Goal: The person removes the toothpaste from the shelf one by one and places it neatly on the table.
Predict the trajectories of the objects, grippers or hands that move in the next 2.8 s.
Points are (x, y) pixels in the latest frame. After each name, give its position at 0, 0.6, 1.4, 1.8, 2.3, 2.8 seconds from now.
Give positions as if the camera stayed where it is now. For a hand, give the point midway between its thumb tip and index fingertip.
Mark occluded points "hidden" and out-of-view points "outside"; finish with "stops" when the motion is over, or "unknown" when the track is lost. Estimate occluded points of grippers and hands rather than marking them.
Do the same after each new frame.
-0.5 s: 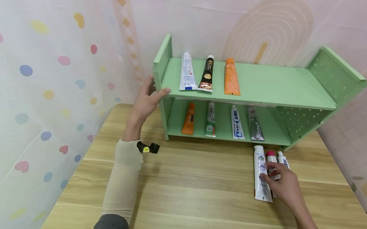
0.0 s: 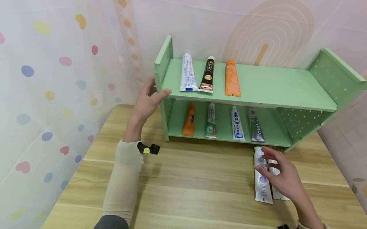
right hand: (249, 156) (242, 137) (248, 102) (248, 86) (242, 71) (231, 67)

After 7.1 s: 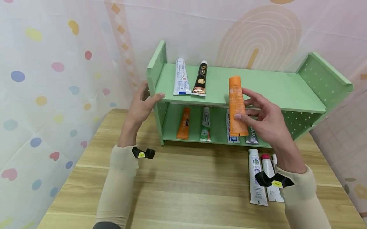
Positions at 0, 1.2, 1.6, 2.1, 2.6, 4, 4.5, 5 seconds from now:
large orange toothpaste tube: (237, 107) (233, 128) (234, 134) (235, 143) (235, 154) (238, 175) stops
right hand: (229, 103) (225, 126) (226, 132) (228, 139) (227, 149) (231, 170) (230, 172) (231, 173)

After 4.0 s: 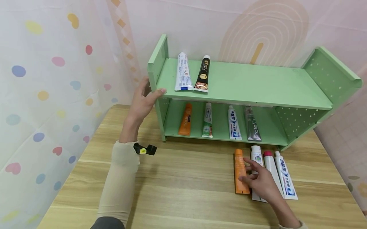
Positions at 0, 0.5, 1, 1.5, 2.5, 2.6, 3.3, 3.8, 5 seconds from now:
right hand: (232, 168) (231, 169) (233, 170) (234, 167) (231, 151) (229, 149) (223, 134) (221, 121) (230, 82)

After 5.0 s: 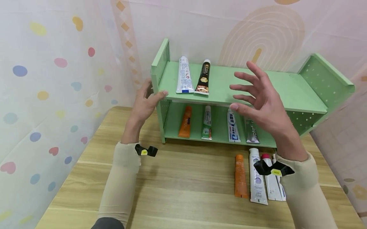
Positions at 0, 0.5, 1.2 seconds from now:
right hand: (231, 85) (223, 74) (210, 68)

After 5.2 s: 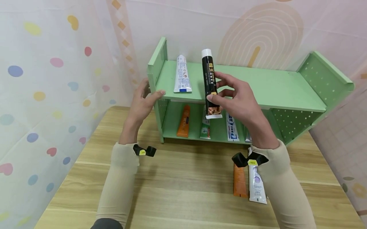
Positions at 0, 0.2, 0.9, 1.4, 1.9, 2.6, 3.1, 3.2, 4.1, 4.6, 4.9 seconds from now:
black toothpaste tube with white cap: hidden (212, 88) (217, 105) (222, 119) (224, 134) (227, 148) (226, 157) (226, 160) (225, 171) stops

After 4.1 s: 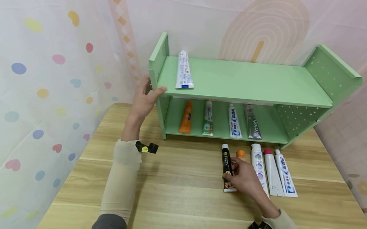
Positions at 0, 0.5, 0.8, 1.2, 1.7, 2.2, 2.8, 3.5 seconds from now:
right hand: (218, 165) (219, 167) (220, 170) (223, 165) (222, 148) (225, 130) (228, 93) (212, 70)

